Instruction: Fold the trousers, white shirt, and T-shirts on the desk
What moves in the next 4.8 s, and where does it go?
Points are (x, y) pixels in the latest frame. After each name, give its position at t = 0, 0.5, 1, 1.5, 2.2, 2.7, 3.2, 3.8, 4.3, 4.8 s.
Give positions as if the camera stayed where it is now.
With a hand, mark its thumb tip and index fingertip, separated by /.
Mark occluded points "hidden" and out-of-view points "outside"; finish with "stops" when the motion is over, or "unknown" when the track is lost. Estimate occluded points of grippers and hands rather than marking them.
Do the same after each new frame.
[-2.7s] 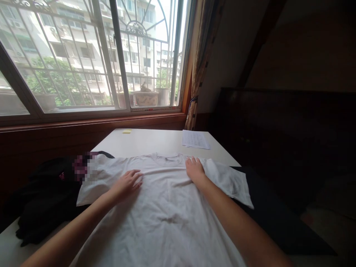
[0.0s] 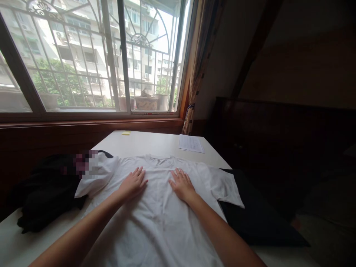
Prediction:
white T-shirt: (156, 205) (156, 205) (156, 205) (156, 205) (156, 205) (156, 205) (156, 205) (156, 205) (155, 194) (154, 194)
left hand: (147, 181)/(145, 172) (136, 163)/(132, 158) (135, 164)/(133, 158) (138, 165)/(137, 159) unknown
right hand: (170, 181)/(172, 172) (177, 166)/(182, 161) (182, 165)/(185, 161) (178, 166)/(181, 161) (177, 170)/(177, 163) (182, 175)/(184, 167) (185, 169)/(188, 163) (195, 175)/(196, 170) (222, 174)/(229, 171) (225, 173)/(229, 169)

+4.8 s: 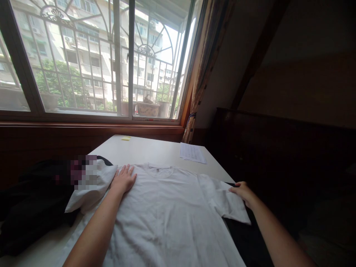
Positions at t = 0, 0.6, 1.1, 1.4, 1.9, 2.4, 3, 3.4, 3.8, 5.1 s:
right hand: (230, 188)/(233, 183) (224, 172)/(222, 164) (197, 169)/(196, 165) (218, 209)/(209, 202) (224, 214)/(221, 214) (224, 216)/(220, 218) (188, 195)/(193, 185) (185, 180)/(192, 175) (186, 177)/(192, 173) (173, 176)/(177, 170)

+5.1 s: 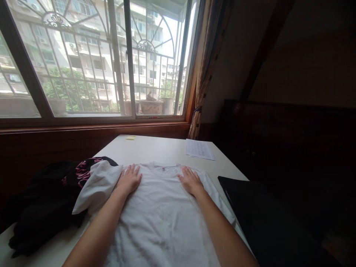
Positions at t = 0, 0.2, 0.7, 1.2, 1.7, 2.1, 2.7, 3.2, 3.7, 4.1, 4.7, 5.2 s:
left hand: (141, 174)/(139, 167) (142, 175)/(140, 168) (114, 166)/(113, 157) (105, 174)/(107, 163) (97, 179)/(94, 178) (95, 181)/(92, 174) (106, 182)/(104, 169) (116, 194)/(122, 182) (98, 209)/(105, 205) (97, 217)/(100, 210) (98, 215)/(102, 211) (103, 213)/(102, 215)
right hand: (179, 175)/(183, 168) (182, 176)/(186, 169) (188, 177)/(191, 171) (188, 178)/(190, 171) (188, 178)/(190, 171) (188, 178)/(190, 171) (189, 178)/(191, 171) (189, 178)/(191, 171) (177, 177)/(175, 171) (135, 199)/(130, 185) (150, 182)/(145, 183) (157, 180)/(153, 183)

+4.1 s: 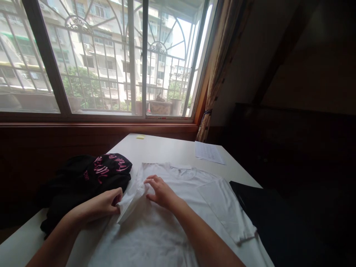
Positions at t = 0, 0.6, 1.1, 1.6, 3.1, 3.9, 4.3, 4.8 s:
white T-shirt: (175, 211) (176, 210) (177, 209) (177, 208) (175, 204) (175, 207) stops
left hand: (114, 210)/(117, 204) (116, 209)/(119, 205) (120, 207)/(119, 209) (121, 208)/(125, 197) (128, 207)/(120, 213) (142, 206)/(136, 210) (141, 206)/(135, 210) (141, 203)/(133, 208)
right hand: (148, 196)/(144, 182) (162, 181)/(158, 182) (169, 180)/(165, 183) (146, 167)/(148, 162) (143, 166)/(142, 164) (136, 183)/(136, 173) (138, 179)/(140, 169) (143, 193)/(144, 179)

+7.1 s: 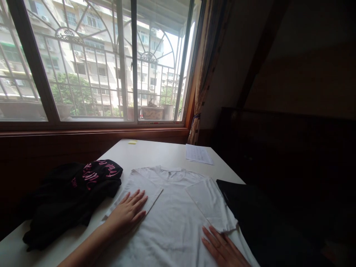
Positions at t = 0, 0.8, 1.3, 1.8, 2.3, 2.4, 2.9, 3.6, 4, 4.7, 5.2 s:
left hand: (145, 212)/(149, 197) (137, 199)/(138, 188) (139, 185)/(139, 178) (140, 179)/(138, 173) (138, 174)/(137, 169) (138, 173)/(137, 168) (138, 169)/(136, 165) (141, 166)/(139, 161) (141, 165)/(138, 161) (141, 166)/(140, 161) (145, 187)/(146, 179)
right hand: outside/(202, 241) (197, 207)/(196, 196) (188, 198)/(191, 188) (195, 184)/(194, 183) (190, 181)/(190, 177) (189, 179)/(189, 176) (187, 175)/(187, 171) (186, 172)/(187, 168) (186, 171)/(187, 167) (191, 190)/(188, 183) (216, 200)/(213, 196)

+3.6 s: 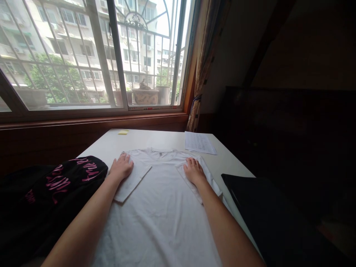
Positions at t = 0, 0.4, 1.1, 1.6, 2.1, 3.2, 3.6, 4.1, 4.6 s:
white T-shirt: (159, 201) (159, 201) (159, 201) (162, 205) (163, 208) (161, 207) (160, 210) (159, 215) (159, 215)
left hand: (131, 161)/(129, 155) (132, 160)/(129, 155) (131, 161)/(130, 156) (136, 188)/(138, 177) (125, 204)/(130, 189) (123, 209)/(129, 192) stops
right hand: (185, 165)/(186, 160) (185, 164)/(186, 159) (191, 188)/(188, 179) (221, 199)/(217, 194) (223, 200)/(222, 199) (200, 174)/(202, 166) (203, 177)/(200, 169) (196, 195)/(196, 181) (196, 190)/(198, 177)

